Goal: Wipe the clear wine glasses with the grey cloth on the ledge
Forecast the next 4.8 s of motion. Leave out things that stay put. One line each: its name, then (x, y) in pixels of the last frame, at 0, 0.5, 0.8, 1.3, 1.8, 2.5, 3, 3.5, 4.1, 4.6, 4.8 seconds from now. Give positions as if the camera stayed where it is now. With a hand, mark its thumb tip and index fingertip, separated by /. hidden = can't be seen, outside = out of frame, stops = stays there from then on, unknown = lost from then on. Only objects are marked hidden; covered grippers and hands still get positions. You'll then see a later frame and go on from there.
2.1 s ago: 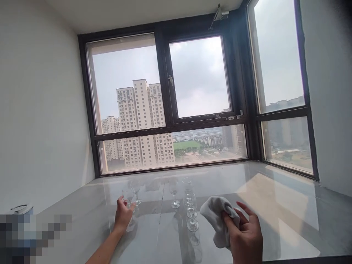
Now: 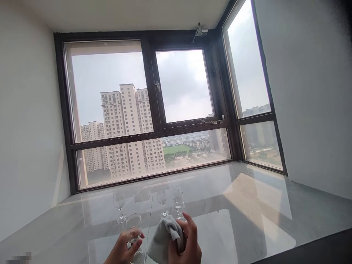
grey cloth: (165, 238) (213, 225) (210, 225) (208, 227) (207, 226) (208, 226) (209, 228) (208, 228) (169, 235) (164, 240) (167, 240)
clear wine glass: (134, 230) (136, 234) (146, 229) (163, 214) stops
clear wine glass: (119, 205) (119, 205) (119, 205) (119, 205) (119, 205) (119, 205) (118, 209) (124, 205) (156, 219) (158, 223) (157, 225)
left hand: (141, 238)/(142, 237) (146, 245)/(144, 245) (154, 241)/(154, 239) (169, 227)/(169, 221) (163, 225)/(167, 213) (154, 213)/(156, 214) (124, 209)/(125, 209) (131, 208)/(129, 212) (156, 222)/(155, 210) (160, 229)/(163, 227) (162, 231)/(163, 235)
right hand: (174, 232)/(183, 214) (218, 222)/(231, 218) (216, 222)/(226, 216) (216, 222)/(224, 216) (215, 222)/(220, 216) (215, 223)/(220, 216) (217, 224)/(224, 217) (214, 222)/(223, 217) (178, 231)/(186, 212) (173, 237)/(172, 218) (178, 237)/(178, 218)

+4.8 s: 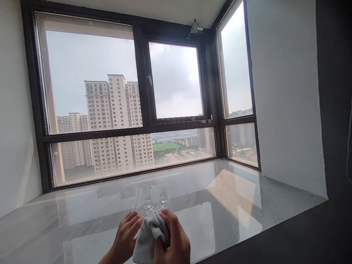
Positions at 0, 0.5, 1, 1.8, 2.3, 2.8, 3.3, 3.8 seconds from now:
grey cloth: (149, 236) (159, 230) (187, 217) (194, 220) (193, 220) (194, 222) (193, 225) (191, 226)
clear wine glass: (141, 221) (145, 218) (136, 203) (147, 220) (148, 221) (148, 223) (123, 216) (97, 200)
left hand: (145, 227)/(146, 231) (142, 223)/(143, 227) (138, 213)/(139, 219) (153, 223)/(148, 228) (154, 225)/(146, 229) (152, 229)/(144, 233) (127, 224)/(121, 229) (103, 206)/(97, 209)
right hand: (161, 231)/(162, 213) (170, 218)/(175, 207) (196, 209)/(205, 202) (202, 214)/(210, 208) (201, 215)/(208, 210) (200, 217)/(208, 212) (199, 218)/(207, 212) (198, 219)/(205, 212)

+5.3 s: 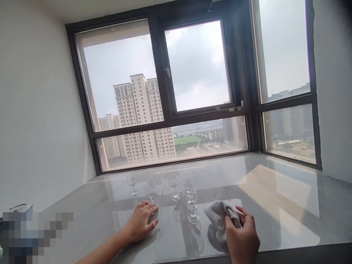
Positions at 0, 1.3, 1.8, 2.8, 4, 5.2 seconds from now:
clear wine glass: (151, 203) (125, 193) (115, 202) stops
clear wine glass: (174, 186) (174, 186) (174, 186) (126, 197) (125, 191) (125, 191)
clear wine glass: (193, 207) (193, 207) (193, 207) (193, 207) (193, 207) (147, 187)
left hand: (157, 221)/(160, 208) (130, 205)/(131, 204) (162, 208)/(164, 204) (132, 222)/(135, 214) (191, 232)/(192, 217) (152, 201)/(152, 195)

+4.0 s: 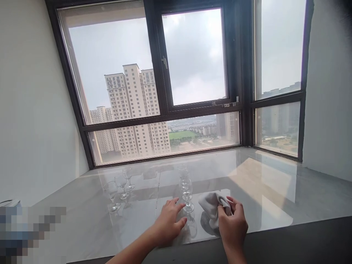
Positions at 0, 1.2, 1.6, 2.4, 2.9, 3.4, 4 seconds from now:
clear wine glass: (188, 198) (143, 180) stops
clear wine glass: (186, 186) (186, 186) (186, 186) (159, 188) (140, 187) stops
left hand: (186, 220)/(187, 207) (148, 194)/(149, 188) (160, 203)/(161, 192) (165, 203)/(165, 196) (150, 201)/(150, 194) (146, 198)/(145, 194) (150, 207)/(148, 194)

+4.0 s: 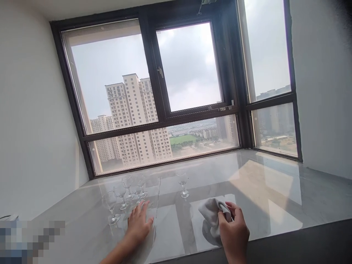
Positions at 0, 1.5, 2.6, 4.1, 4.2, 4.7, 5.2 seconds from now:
grey cloth: (213, 213) (213, 215) (196, 210) (193, 215) (191, 213) (188, 208) (189, 200)
clear wine glass: (183, 183) (138, 209) (186, 203) (181, 188) (181, 188) (179, 188) (183, 195)
left hand: (150, 217)/(148, 203) (141, 217)/(143, 220) (186, 206)/(192, 207) (178, 194)/(178, 196) (178, 194)/(178, 196) (177, 195)/(178, 196) (180, 201)/(184, 201)
right hand: (222, 210)/(225, 205) (221, 210)/(225, 204) (204, 207)/(207, 200) (203, 212)/(204, 200) (200, 211)/(200, 199) (195, 204)/(195, 193) (197, 202)/(195, 191)

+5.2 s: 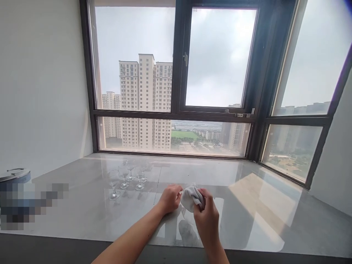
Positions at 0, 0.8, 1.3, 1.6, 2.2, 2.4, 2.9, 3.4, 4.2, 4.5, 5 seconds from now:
grey cloth: (191, 198) (202, 202) (200, 210) (200, 213) (201, 213) (201, 213) (199, 211) (199, 212) (216, 209) (205, 211) (207, 214)
clear wine glass: (139, 176) (139, 176) (139, 176) (139, 176) (139, 176) (140, 178) (174, 185) (197, 194) (195, 196) (189, 195) (190, 191)
clear wine glass: (185, 191) (185, 185) (184, 188) (189, 178) stops
left hand: (179, 195)/(183, 196) (183, 192)/(183, 196) (184, 194)/(183, 196) (189, 186)/(188, 186) (145, 177)/(136, 172) (145, 178)/(134, 174) (169, 189)/(172, 181) (189, 198)/(193, 187) (193, 200)/(193, 201) (192, 195)/(190, 200) (191, 196)/(189, 199)
right hand: (199, 202)/(200, 192) (209, 203)/(211, 194) (210, 206)/(213, 198) (209, 209)/(212, 201) (209, 209)/(212, 203) (209, 208)/(211, 202) (209, 209)/(210, 201) (207, 211)/(209, 201) (222, 212)/(233, 209) (216, 212)/(223, 203) (217, 214)/(227, 206)

